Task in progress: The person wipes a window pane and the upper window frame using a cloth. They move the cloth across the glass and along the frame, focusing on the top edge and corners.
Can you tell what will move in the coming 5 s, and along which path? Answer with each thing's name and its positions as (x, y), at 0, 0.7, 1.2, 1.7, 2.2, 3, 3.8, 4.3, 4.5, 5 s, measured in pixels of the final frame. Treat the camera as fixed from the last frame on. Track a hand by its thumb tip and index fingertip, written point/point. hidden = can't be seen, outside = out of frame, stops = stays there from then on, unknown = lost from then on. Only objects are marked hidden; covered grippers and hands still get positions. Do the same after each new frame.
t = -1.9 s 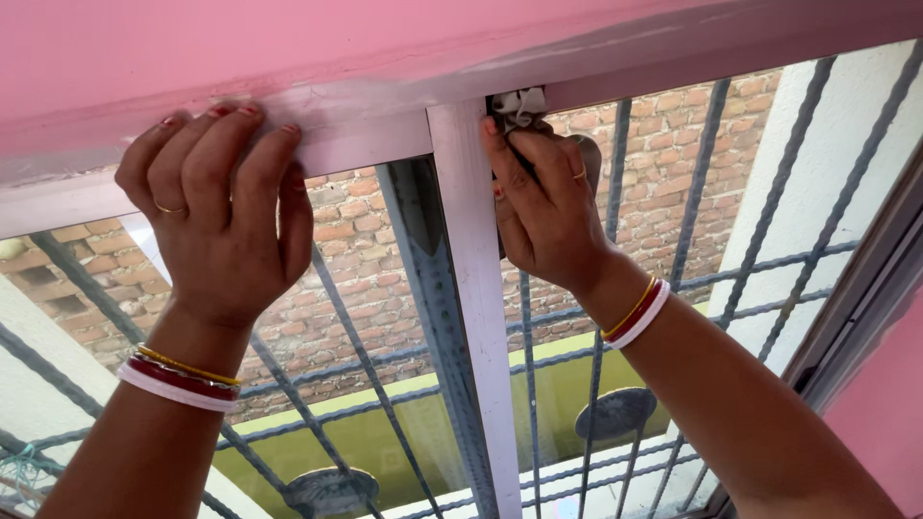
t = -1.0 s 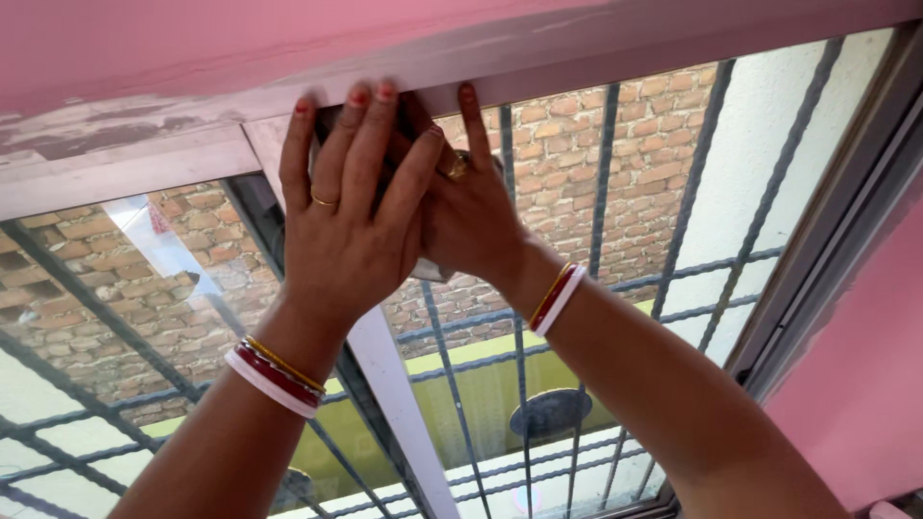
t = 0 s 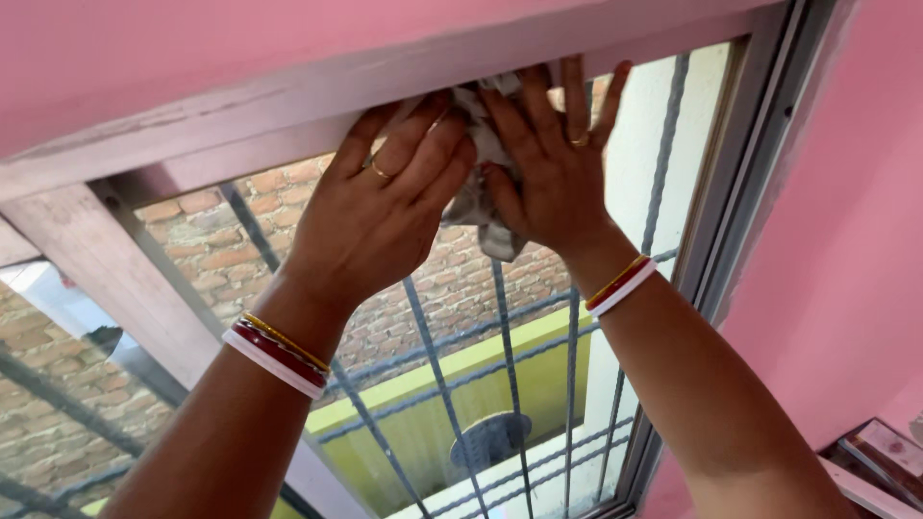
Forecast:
grey cleaning cloth: (487, 161) (621, 122) (739, 89) (696, 103) (733, 108) (746, 89) (719, 167) (710, 110) (703, 105) (721, 140)
left hand: (436, 177)/(464, 140) (512, 195)/(540, 128) (520, 199)/(545, 131) (530, 197)/(551, 131) (526, 193)/(547, 131) (531, 187)/(537, 133) (521, 187)/(530, 136) (518, 192)/(523, 143) stops
right hand: (481, 155)/(480, 88) (644, 95)/(714, 37) (762, 70)/(801, 55) (749, 48)/(801, 6) (773, 75)/(839, 16) (795, 56)/(824, 11) (748, 144)/(780, 91) (708, 91)/(766, 27) (711, 91)/(749, 21) (731, 123)/(786, 67)

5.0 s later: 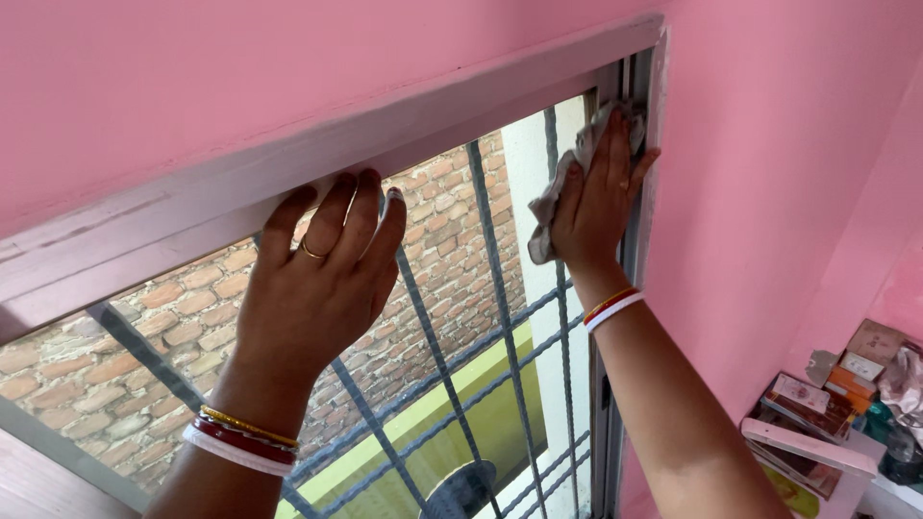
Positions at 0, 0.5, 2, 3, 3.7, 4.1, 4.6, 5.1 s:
grey cleaning cloth: (577, 180) (455, 218) (312, 291) (173, 321) (143, 404) (331, 285) (195, 424) (283, 353)
left hand: (392, 243)/(387, 198) (401, 262)/(391, 191) (259, 308)/(244, 222) outside outside (43, 372)/(9, 330) outside/(25, 325) (10, 383)/(31, 340)
right hand: (581, 165)/(614, 117) (416, 237)/(420, 173) (250, 342)/(252, 278) (155, 373)/(119, 305) (79, 464)/(50, 429) (302, 295)/(313, 239) (165, 478)/(111, 457) (251, 376)/(254, 322)

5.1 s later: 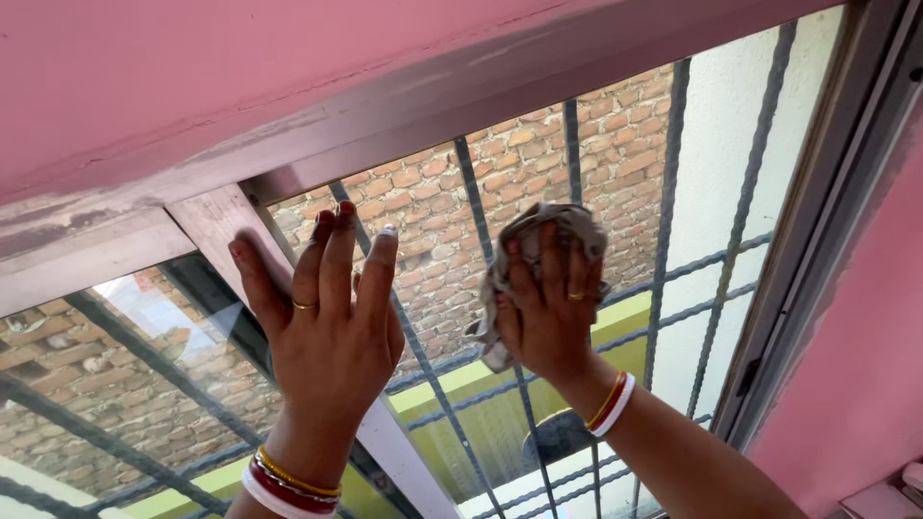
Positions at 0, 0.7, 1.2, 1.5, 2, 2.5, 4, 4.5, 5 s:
grey cleaning cloth: (537, 277) (699, 188) (522, 286) (705, 218) (594, 259) (741, 175) (139, 407) outside outside
left hand: (364, 270)/(380, 235) (498, 251)/(467, 190) (476, 250)/(459, 192) (481, 271)/(463, 215) (485, 277)/(470, 220) (533, 273)/(550, 213) (242, 419)/(224, 368) outside outside/(24, 242)
right hand: (504, 295)/(511, 243) (664, 197)/(686, 135) (488, 321)/(489, 273) (667, 233)/(694, 177) (561, 285)/(574, 232) (735, 174)/(775, 112) (152, 364)/(123, 263) (173, 363)/(103, 315) (223, 322)/(142, 296)

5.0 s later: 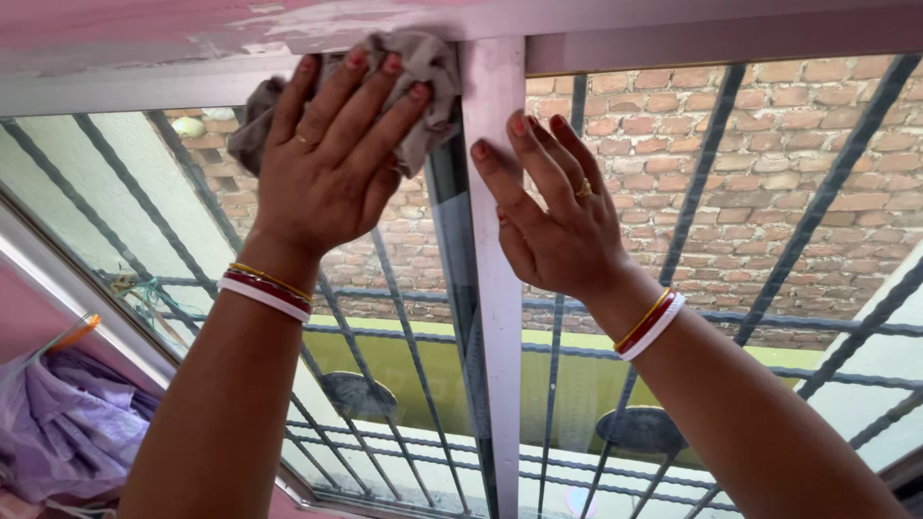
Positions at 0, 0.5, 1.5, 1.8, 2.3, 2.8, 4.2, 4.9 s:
grey cleaning cloth: (353, 108) (444, 114) (481, 113) (340, 125) (311, 89) (262, 68) (28, 150) (43, 139)
left hand: (387, 146)/(418, 89) (490, 158)/(507, 97) (525, 151)/(551, 93) (373, 135)/(350, 66) (344, 119)/(375, 70) (322, 120)/(336, 60) (82, 129)/outside (89, 146)/(56, 103)
right hand: (512, 197)/(479, 155) (491, 171)/(499, 110) (561, 181)/(561, 144) (515, 183)/(506, 150) (478, 172)/(473, 141) (231, 125)/(182, 66) (155, 115)/(95, 51) (165, 134)/(123, 78)

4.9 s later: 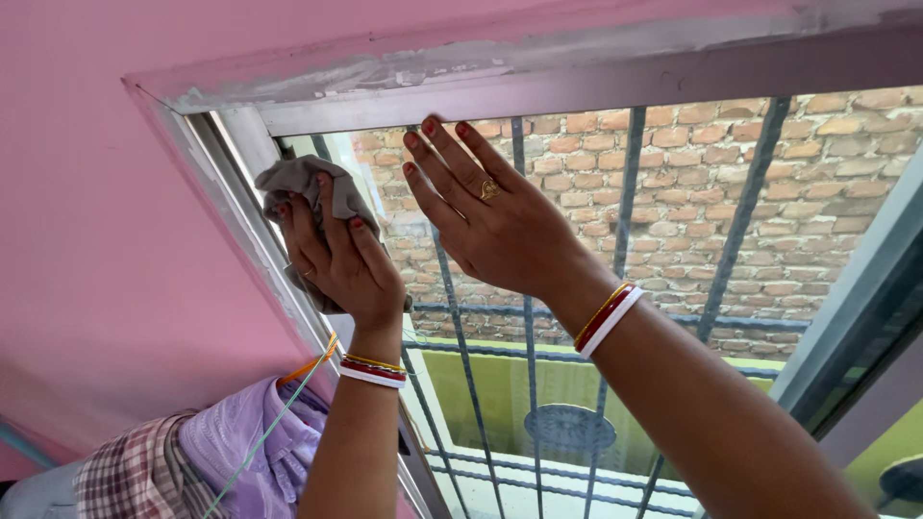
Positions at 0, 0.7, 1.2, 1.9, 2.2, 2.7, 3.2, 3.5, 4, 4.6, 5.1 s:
grey cleaning cloth: (317, 223) (320, 205) (413, 238) (469, 243) (536, 235) (475, 195) (376, 208) (524, 152) (499, 160) outside outside
left hand: (355, 226)/(324, 186) (313, 172)/(301, 175) (470, 242)/(444, 196) (519, 257)/(485, 204) (585, 250)/(578, 206) (523, 183)/(467, 143) (406, 199)/(359, 157) (602, 133)/(521, 97) (530, 164)/(513, 108) outside outside
right hand: (440, 211)/(412, 161) (440, 202)/(415, 161) (437, 209)/(421, 160) (641, 241)/(603, 204) (656, 235)/(623, 197) (672, 236)/(649, 196) (675, 246)/(670, 227) (690, 244)/(682, 221) (903, 178)/(904, 113) outside outside

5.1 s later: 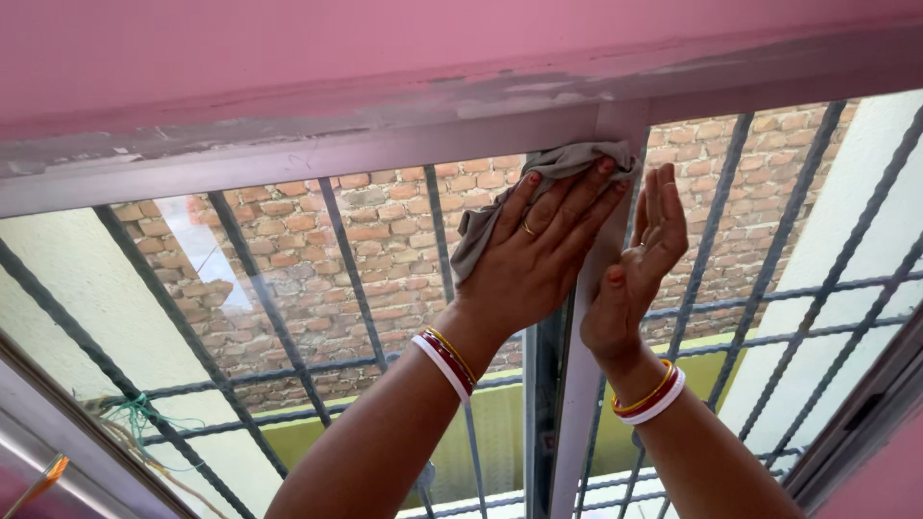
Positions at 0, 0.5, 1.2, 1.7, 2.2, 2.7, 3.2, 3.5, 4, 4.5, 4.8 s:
grey cleaning cloth: (537, 202) (465, 243) (481, 202) (494, 326) (445, 280) (388, 259) (362, 324) (313, 292) (271, 336) (140, 252) (123, 359)
left hand: (585, 235)/(619, 181) (481, 269)/(506, 240) (455, 229)/(472, 174) (493, 364)/(493, 314) (440, 297)/(467, 260) (379, 278)/(395, 242) (348, 348)/(353, 310) (312, 313)/(311, 282) (252, 359)/(252, 316) (142, 284)/(102, 231) (127, 376)/(89, 335)
right hand: (622, 267)/(664, 192) (516, 310)/(536, 262) (498, 209)/(494, 193) (511, 345)/(506, 323) (473, 305)/(466, 267) (418, 291)/(404, 253) (380, 362)/(381, 318) (358, 317)/(332, 284) (299, 370)/(282, 330) (173, 293)/(146, 242) (132, 401)/(118, 351)

